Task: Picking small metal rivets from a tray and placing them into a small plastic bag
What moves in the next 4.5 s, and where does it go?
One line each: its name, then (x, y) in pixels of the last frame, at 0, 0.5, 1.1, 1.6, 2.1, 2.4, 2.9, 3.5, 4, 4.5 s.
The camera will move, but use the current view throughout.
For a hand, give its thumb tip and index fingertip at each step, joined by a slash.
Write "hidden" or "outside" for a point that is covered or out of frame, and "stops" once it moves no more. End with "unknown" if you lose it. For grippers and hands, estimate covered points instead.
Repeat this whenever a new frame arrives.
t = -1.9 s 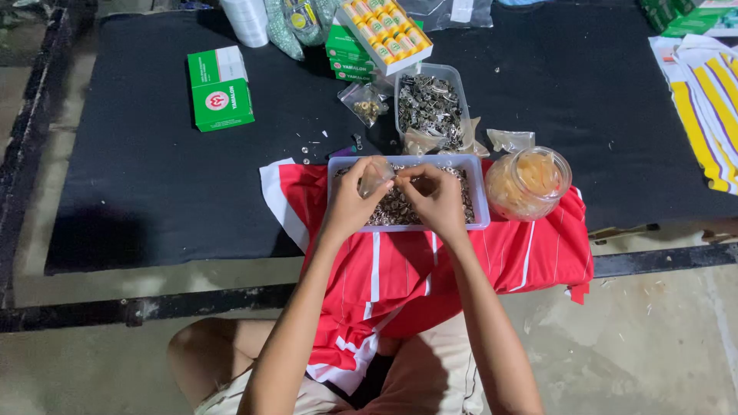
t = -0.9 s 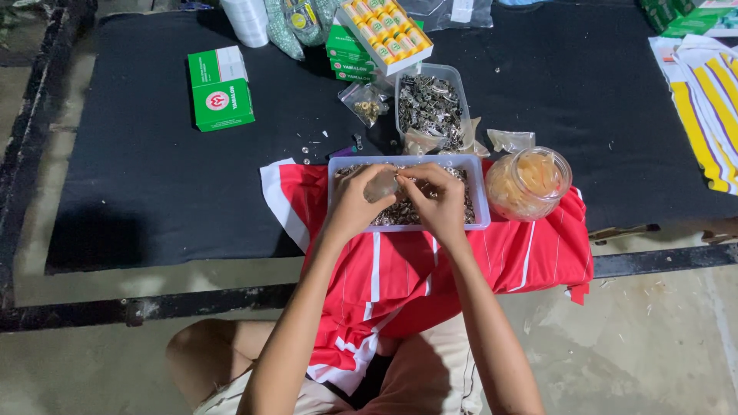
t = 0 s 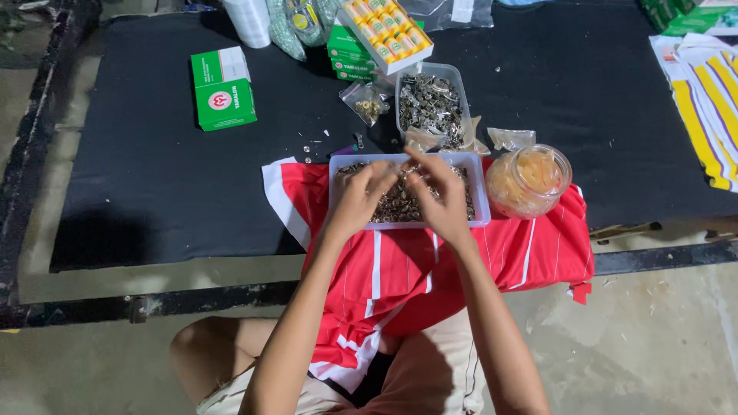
small clear plastic bag: (383, 176) (367, 161) (373, 170) (380, 183) stops
left hand: (391, 177)/(392, 169) (369, 160)/(375, 163) (390, 172)/(382, 165) (393, 185)/(394, 178) (393, 187)/(395, 174) (394, 185)/(398, 174) (384, 180)/(386, 174) (400, 185)/(398, 177) stops
right hand: (409, 173)/(405, 147) (389, 200)/(403, 173) (398, 199)/(402, 178) (400, 198)/(401, 177) (399, 192)/(400, 177) (401, 192)/(400, 178) (392, 202)/(396, 188) (401, 184)/(400, 178) stops

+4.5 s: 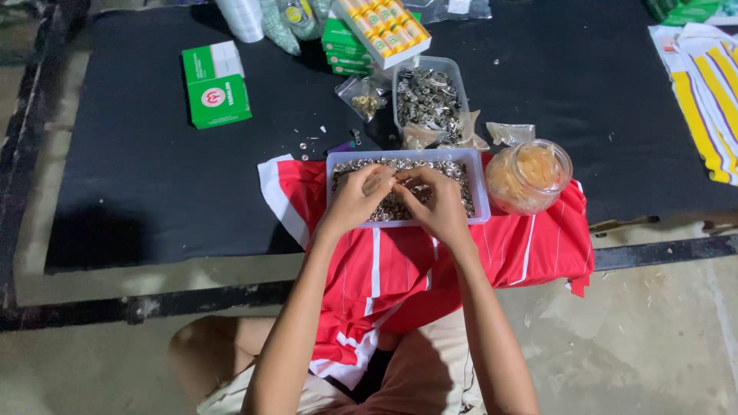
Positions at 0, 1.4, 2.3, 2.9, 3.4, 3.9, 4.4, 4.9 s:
small clear plastic bag: (377, 180) (380, 188) (365, 164) (368, 169) (369, 175) (379, 181) stops
left hand: (395, 181)/(394, 173) (401, 193)/(396, 178) (376, 166)/(361, 148) (381, 168)/(371, 155) (391, 180)/(380, 153) (399, 191)/(395, 163) (395, 189)/(393, 158) (394, 186)/(390, 159)
right hand: (394, 188)/(397, 177) (400, 182)/(397, 178) (396, 191)/(395, 178) (387, 193)/(384, 182) (404, 175)/(405, 166) (398, 185)/(404, 172) (397, 196)/(400, 180) (395, 195)/(396, 176)

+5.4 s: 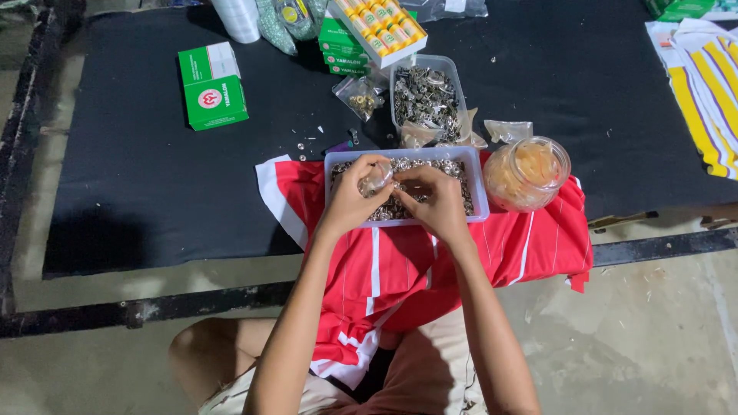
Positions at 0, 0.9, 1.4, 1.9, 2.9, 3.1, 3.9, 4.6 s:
left hand: (394, 187)/(390, 159) (404, 189)/(405, 170) (394, 178)/(403, 172) (379, 162)/(381, 164) (376, 164)/(383, 163) (390, 171)/(384, 159) (396, 182)/(391, 155) (385, 170)/(384, 156)
right hand: (393, 192)/(394, 175) (404, 173)/(410, 166) (396, 187)/(392, 177) (393, 207)/(397, 197) (393, 195)/(391, 186) (399, 183)/(401, 174) (415, 169)/(407, 156) (392, 201)/(393, 173)

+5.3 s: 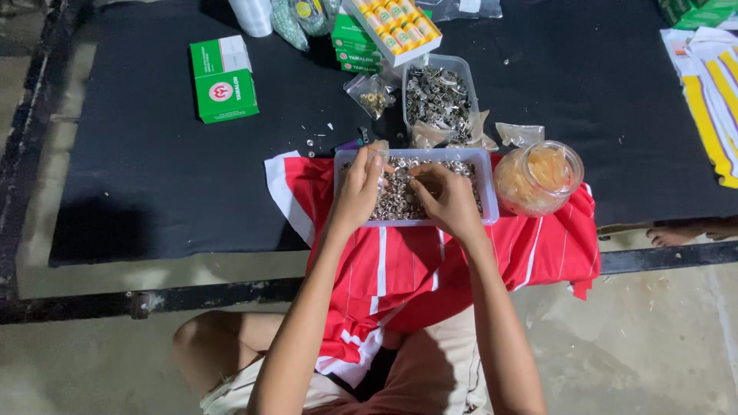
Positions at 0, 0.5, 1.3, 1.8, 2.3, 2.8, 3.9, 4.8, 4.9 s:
small clear plastic bag: (377, 157) (381, 162) (375, 158) (387, 176) (386, 174) (391, 177) (383, 173) (388, 173) (389, 174)
left hand: (376, 157)/(382, 150) (376, 159)/(386, 155) (374, 158)/(379, 148) (397, 195)/(393, 161) (391, 186)/(390, 163) (397, 186)/(401, 165) (396, 180)/(397, 160) (406, 178)/(401, 157) (410, 179)/(403, 158)
right hand: (412, 184)/(409, 170) (398, 194)/(401, 189) (415, 184)/(412, 173) (410, 193)/(406, 183) (406, 198)/(407, 184) (413, 183)/(409, 166) (408, 184)/(406, 173) (418, 180)/(416, 166) (420, 177)/(419, 164)

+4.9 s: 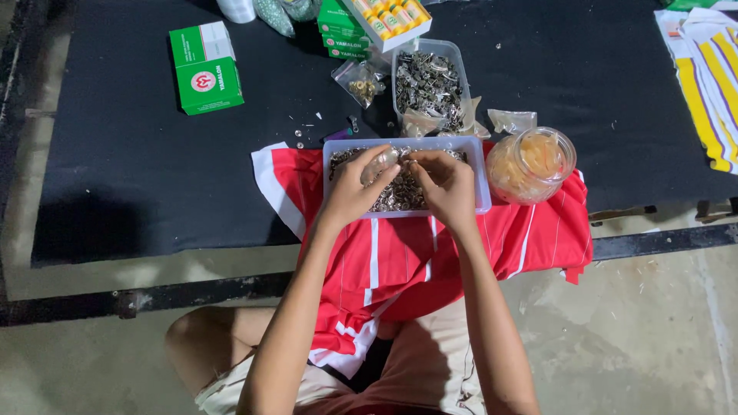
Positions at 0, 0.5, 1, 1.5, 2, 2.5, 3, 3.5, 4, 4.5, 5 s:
small clear plastic bag: (379, 165) (381, 175) (384, 174) (399, 163) (397, 157) (375, 135) stops
left hand: (400, 169)/(394, 148) (396, 185)/(398, 159) (392, 188)/(398, 152) (389, 169)/(394, 151) (396, 191)/(395, 148) (382, 153)/(372, 157) (386, 156)/(388, 166) (381, 157)/(386, 156) (387, 156)/(383, 159) (385, 160)/(381, 171) (382, 157)/(375, 171)
right hand: (411, 167)/(410, 154) (400, 175)/(404, 164) (396, 180)/(396, 168) (426, 158)/(424, 154) (419, 163)/(420, 141) (401, 170)/(414, 149) (384, 193)/(396, 155) (392, 181)/(394, 157) (392, 190)/(400, 151) (396, 179)/(395, 160) (385, 196)/(385, 161)

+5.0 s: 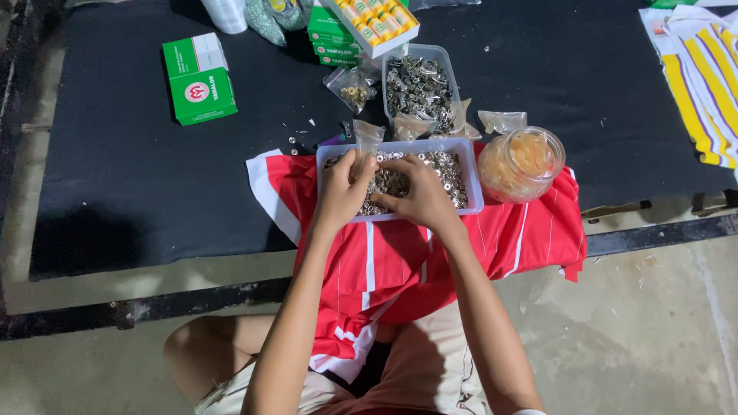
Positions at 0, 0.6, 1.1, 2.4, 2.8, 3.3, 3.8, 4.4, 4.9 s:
small clear plastic bag: (368, 139) (357, 150) (364, 158) (374, 170) (368, 169) stops
left hand: (374, 161)/(368, 175) (374, 171)/(362, 152) (372, 174)/(365, 175) (389, 184)/(375, 187) (384, 179)/(375, 188) (382, 183)/(368, 191) (383, 179)/(371, 188) (382, 178)/(380, 182) (379, 174)/(383, 172)
right hand: (378, 198)/(377, 165) (392, 170)/(390, 158) (391, 163)/(402, 164) (396, 186)/(390, 166) (396, 183)/(389, 169) (389, 185)/(388, 167) (393, 182)/(389, 168) (402, 170)/(394, 164) (386, 187)/(387, 176)

